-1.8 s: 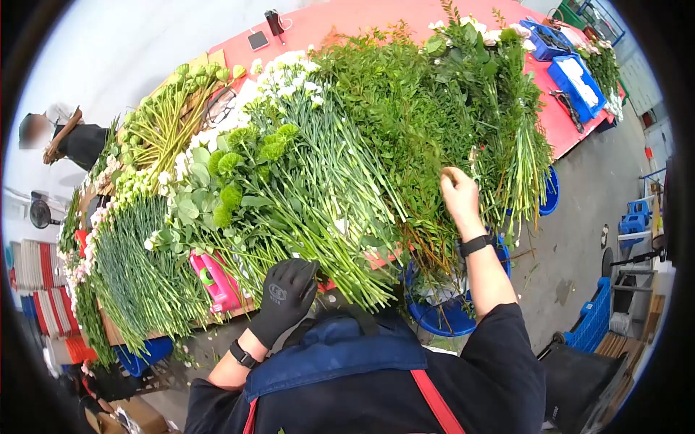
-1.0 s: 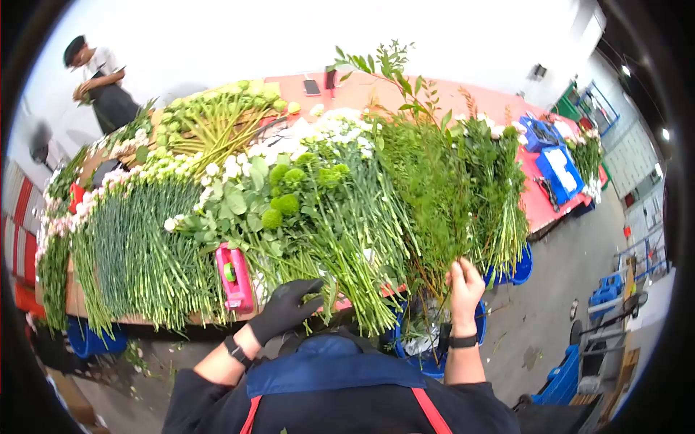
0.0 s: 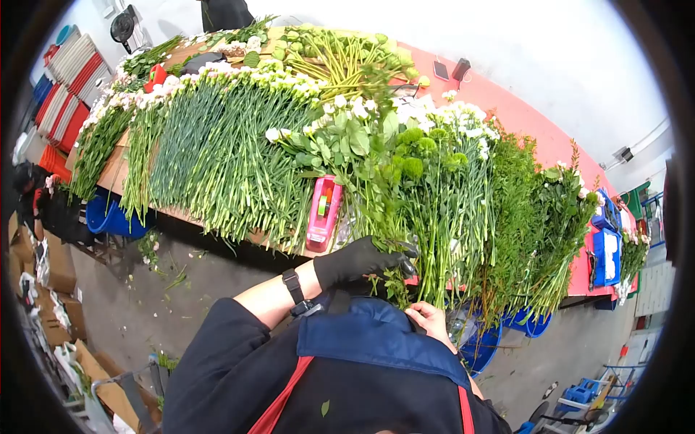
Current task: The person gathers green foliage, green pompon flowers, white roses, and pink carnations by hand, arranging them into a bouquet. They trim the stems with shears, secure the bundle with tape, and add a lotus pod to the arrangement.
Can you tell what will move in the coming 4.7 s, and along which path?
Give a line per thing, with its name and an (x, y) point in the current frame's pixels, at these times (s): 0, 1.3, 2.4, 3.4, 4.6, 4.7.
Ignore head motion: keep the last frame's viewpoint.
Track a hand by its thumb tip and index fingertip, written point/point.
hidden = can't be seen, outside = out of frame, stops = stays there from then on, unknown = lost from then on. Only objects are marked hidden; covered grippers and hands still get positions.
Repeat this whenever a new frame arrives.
white spray carnation stem: hidden hidden (458, 162) (521, 161) (380, 205) (391, 210)
left hand: (403, 257)/(412, 253) (408, 229)/(415, 234) (397, 235)/(405, 238) (390, 241)/(398, 244) (406, 238)/(413, 232) (402, 229)/(414, 227)
right hand: (407, 312)/(407, 312) (484, 233)/(485, 236) (443, 184)/(439, 183) (496, 172)/(495, 168) (417, 269)/(419, 266) (415, 271)/(418, 274)

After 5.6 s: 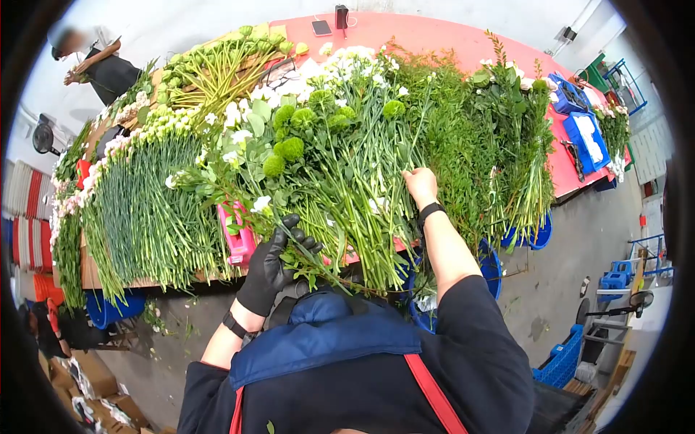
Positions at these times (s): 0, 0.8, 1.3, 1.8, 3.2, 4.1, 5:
bouquet of green foliage and mixed flowers: (266, 217) (254, 219) (267, 207) (230, 213) (234, 213) (233, 234) (229, 237)
white spray carnation stem: (266, 212) (267, 213) (276, 202) hidden hidden hidden hidden
thin white carnation bud stem: (416, 146) (421, 122) (287, 215) hidden hidden hidden hidden
left hand: (277, 229)/(294, 217) (272, 234)/(293, 223) (300, 264)/(289, 228) (245, 223)/(271, 207) (241, 212)/(253, 200) (246, 237)/(263, 226) (253, 247)/(269, 228)
right hand: (405, 172)/(411, 177) (417, 173)/(419, 166) (326, 273)/(323, 264) (317, 268)/(315, 259) (301, 260)/(297, 255) (312, 279)/(314, 274) (314, 244)/(316, 241)

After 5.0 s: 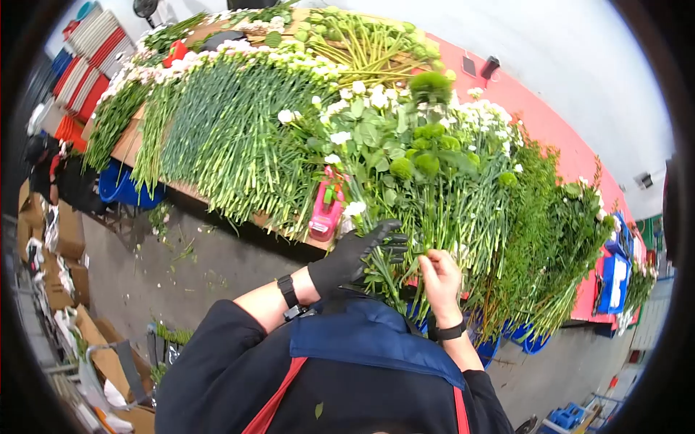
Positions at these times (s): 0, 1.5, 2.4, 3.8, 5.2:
bouquet of green foliage and mixed flowers: (358, 212) (241, 212) (265, 206) (301, 229) (193, 253)
green pompon flower: (428, 141) (221, 168) (241, 155) hidden hidden
leafy white roses: (382, 163) (362, 155) (399, 148) (320, 228) (176, 231)
left hand: (385, 235)/(399, 225) (262, 223)/(283, 220) (285, 216)/(306, 211) (324, 270)/(338, 264) (215, 273)/(232, 266)
right hand: (422, 258)/(425, 257) (370, 190)/(379, 191) (404, 246)/(407, 244) (371, 323)/(369, 318) (246, 310)/(253, 295)

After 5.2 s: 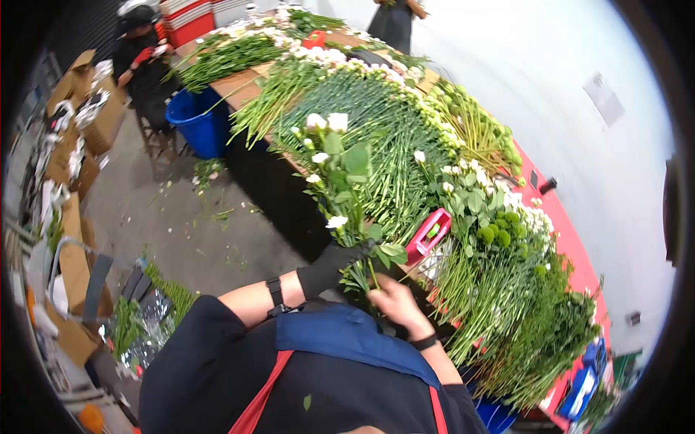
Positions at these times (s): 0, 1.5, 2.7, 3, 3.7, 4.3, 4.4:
bouquet of green foliage and mixed flowers: (342, 217) (312, 101) (281, 96) (249, 82) (204, 91) (187, 95) (188, 95)
leafy white roses: (350, 190) (311, 82) (285, 63) (257, 65) (208, 80) (188, 83) (190, 83)
green lotus pod on stem: hidden (478, 141) (318, 65) (271, 57) (223, 62) (203, 69) (205, 68)
left hand: (366, 244)/(374, 245) (323, 106)/(330, 113) (281, 86)/(296, 93) (257, 86)/(270, 93) (219, 94)/(227, 97) (204, 94)/(213, 96) (205, 95)/(213, 97)
right hand: (374, 288)/(378, 278) (476, 151)/(477, 155) (284, 166)/(285, 167) (279, 146)/(281, 145) (218, 66)/(221, 66) (208, 82)/(209, 81) (221, 103)/(219, 101)

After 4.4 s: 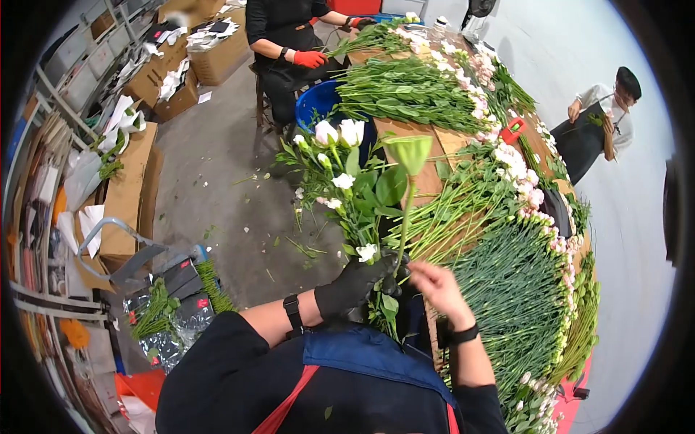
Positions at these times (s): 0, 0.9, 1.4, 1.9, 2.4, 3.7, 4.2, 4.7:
bouquet of green foliage and mixed flowers: (362, 222) (440, 264) (464, 310) (473, 329) (469, 317) (334, 232) (330, 223) (346, 219)
green lotus pod on stem: (410, 182) (467, 191) (502, 249) (509, 274) (503, 259) (317, 174) (312, 166) (336, 159)
pink carnation stem: hidden hidden hidden (526, 367) (525, 351) (304, 188) (299, 181) (321, 174)
pale pink ruffled flower stems: hidden hidden hidden hidden (488, 220) (488, 220) (492, 210) (517, 225)
left hand: (394, 260)/(404, 262) (445, 316)/(460, 303) (474, 337)/(479, 332) (478, 349)/(480, 350) (477, 339)/(477, 343) (353, 240)/(359, 251) (342, 229)/(351, 241) (363, 227)/(370, 240)
right hand: (410, 280)/(407, 266) (439, 326)/(440, 325) (440, 368)/(443, 356) (514, 363)/(513, 366) (518, 350)/(516, 354) (472, 231)/(473, 234) (477, 218)/(473, 222) (499, 242)/(499, 239)

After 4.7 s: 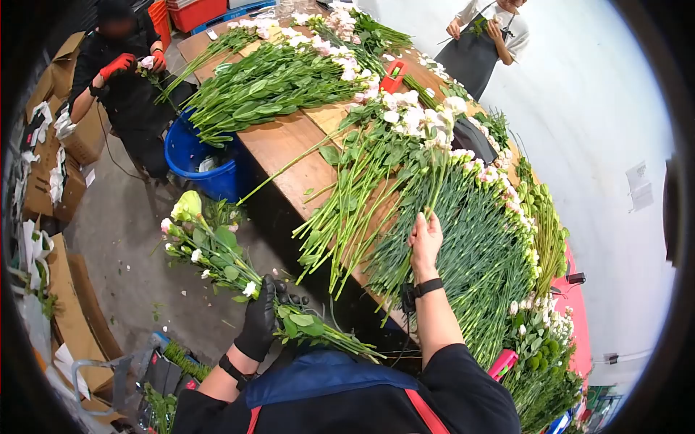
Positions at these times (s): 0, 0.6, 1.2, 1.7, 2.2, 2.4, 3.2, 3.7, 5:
bouquet of green foliage and mixed flowers: (244, 280) (277, 258) (365, 270) (468, 364) outside outside (458, 419) (470, 396) (495, 410)
green lotus pod on stem: (202, 222) (249, 188) hidden hidden hidden hidden hidden hidden hidden
pale pink ruffled flower stems: (434, 184) (417, 190) (379, 243) (488, 339) hidden hidden hidden hidden hidden
left hand: (265, 279)/(280, 288) (307, 271)/(323, 281) (385, 311)/(399, 299) (471, 390)/(467, 391) outside outside (460, 430)/(464, 422) (478, 409)/(477, 399) (485, 416)/(489, 407)
right hand: (422, 214)/(421, 209) (407, 289)/(410, 274) (390, 350)/(393, 332) outside/(468, 433) outside outside (498, 420)/(498, 416) (501, 406)/(497, 407) (507, 418)/(496, 418)

